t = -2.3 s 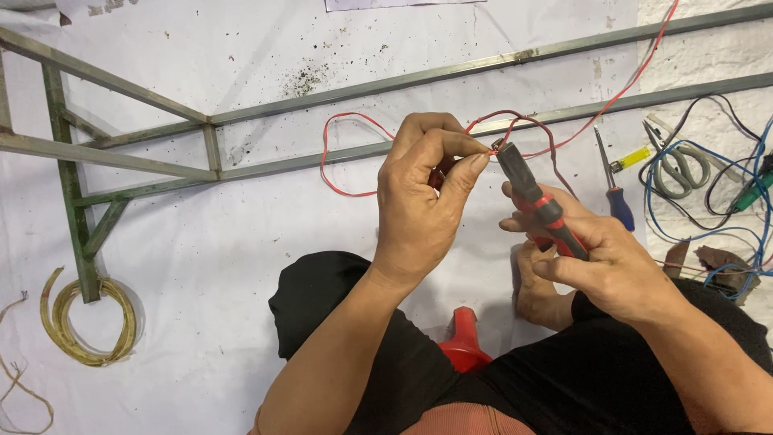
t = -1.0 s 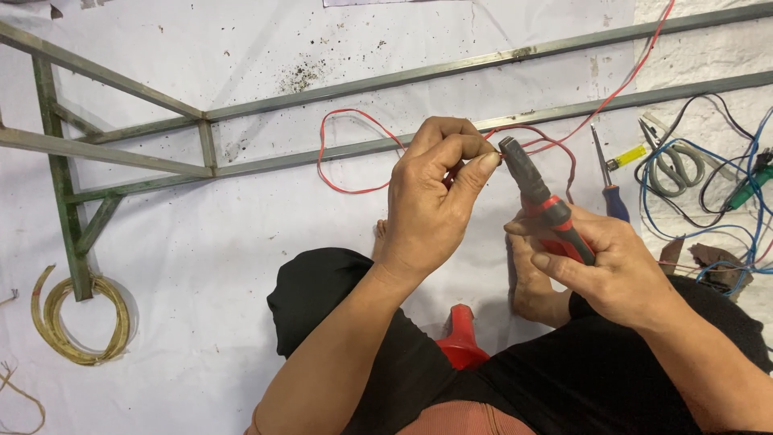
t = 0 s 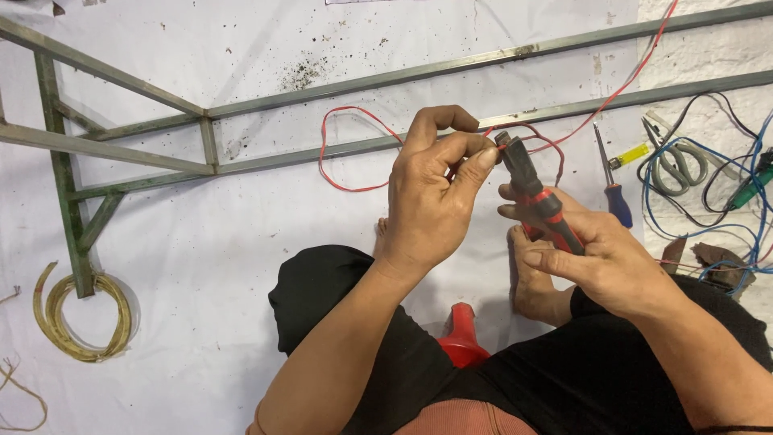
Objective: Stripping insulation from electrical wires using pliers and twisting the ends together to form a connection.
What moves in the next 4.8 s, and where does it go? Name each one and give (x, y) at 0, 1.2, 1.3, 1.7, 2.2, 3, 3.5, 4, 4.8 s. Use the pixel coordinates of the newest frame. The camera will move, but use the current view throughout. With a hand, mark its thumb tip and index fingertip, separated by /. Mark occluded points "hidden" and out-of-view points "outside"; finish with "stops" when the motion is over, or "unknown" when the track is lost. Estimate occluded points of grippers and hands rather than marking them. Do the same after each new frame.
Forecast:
red and black pliers: (537, 196) (584, 93) (577, 98) (584, 106) (573, 114) (575, 113) (613, 100) (696, 83) (693, 81)
bright red wire: (324, 133) (298, 139) (300, 137) (319, 133) (327, 134) (328, 127) (325, 129) (323, 132) (331, 135)
dark red and black twin wire: (559, 152) (577, 214) (559, 208) (697, 279) (695, 280) (699, 279) (716, 280) (560, 176) (588, 201)
left hand: (490, 149)/(494, 163) (500, 153)/(506, 147) (503, 157)/(510, 150) (510, 170)/(521, 169) (510, 179)/(514, 186) (506, 187)/(513, 186) (498, 162)/(501, 116) (486, 158)/(498, 157) (539, 214)/(555, 199)
right hand: (522, 255)/(501, 227) (546, 147)/(545, 124) (539, 147)/(533, 134) (533, 165)/(533, 160) (530, 168)/(527, 167) (531, 170)/(530, 165) (557, 160)/(555, 155) (616, 137)/(624, 110) (611, 124)/(606, 136)

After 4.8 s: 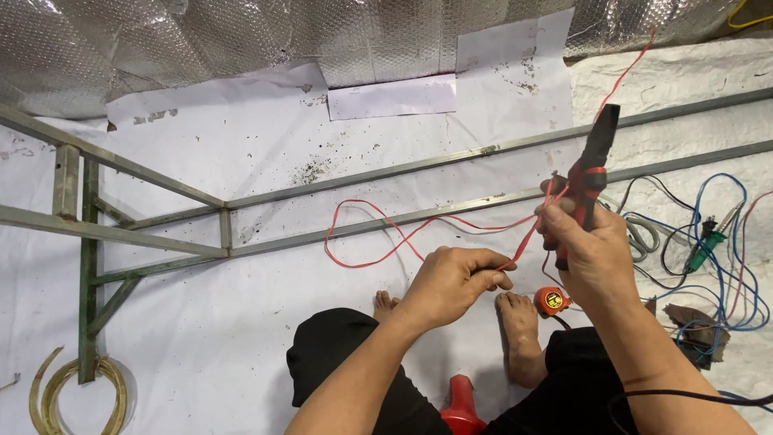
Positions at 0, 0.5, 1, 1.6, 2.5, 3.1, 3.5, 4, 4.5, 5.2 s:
red and black pliers: (588, 176) (533, 199) (692, 158) (499, 221) (655, 165) (673, 170) (733, 189) (765, 209) outside outside
bright red wire: (335, 221) (340, 225) (334, 230) (444, 224) (531, 256) (433, 210) (306, 203) (390, 274) stops
dark red and black twin wire: (546, 266) (658, 325) (553, 260) (609, 312) (525, 267) (506, 262) (506, 262) (506, 262) (506, 262) (540, 220)
left hand: (500, 276)/(511, 264) (494, 266)/(507, 261) (472, 255)/(476, 268) (439, 209)/(444, 202) (502, 278)/(503, 233) (400, 223)/(410, 214) (297, 217)/(310, 205) (300, 235)/(273, 208) (480, 291)/(491, 270) (504, 220)/(493, 229)
right hand: (540, 206)/(541, 215) (509, 232)/(509, 216) (642, 170)/(630, 169) (476, 254)/(475, 245) (630, 171)/(625, 181) (646, 177)/(637, 172) (689, 199)/(681, 189) (718, 220)/(706, 209) (730, 248)/(705, 237) (746, 236)/(746, 225)

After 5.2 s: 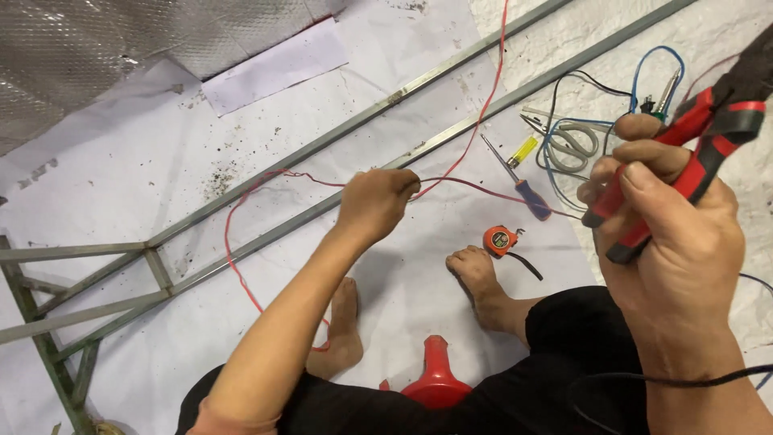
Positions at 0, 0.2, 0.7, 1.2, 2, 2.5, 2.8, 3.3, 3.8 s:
red and black pliers: (719, 121) (574, 119) (391, 286) (482, 114) (580, 119) (436, 142) (397, 168) (414, 162) (424, 157)
dark red and black twin wire: (441, 180) (396, 200) (175, 302) (353, 55) (284, 210) (188, 323) (336, 246) (370, 247) (369, 238)
left hand: (409, 187)/(399, 201) (362, 201)/(362, 214) outside (297, 246)/(277, 214) (31, 292)/(20, 285) (3, 323)/outside (348, 269)/(326, 233) (385, 243)/(387, 214) (374, 241)/(379, 229)
right hand: (622, 174)/(621, 160) (515, 181)/(516, 147) (411, 330)/(411, 308) (454, 149)/(432, 151) (585, 64)/(573, 78) (421, 197)/(423, 180) (373, 223)/(371, 202) (379, 218)/(381, 208) (389, 218)/(389, 208)

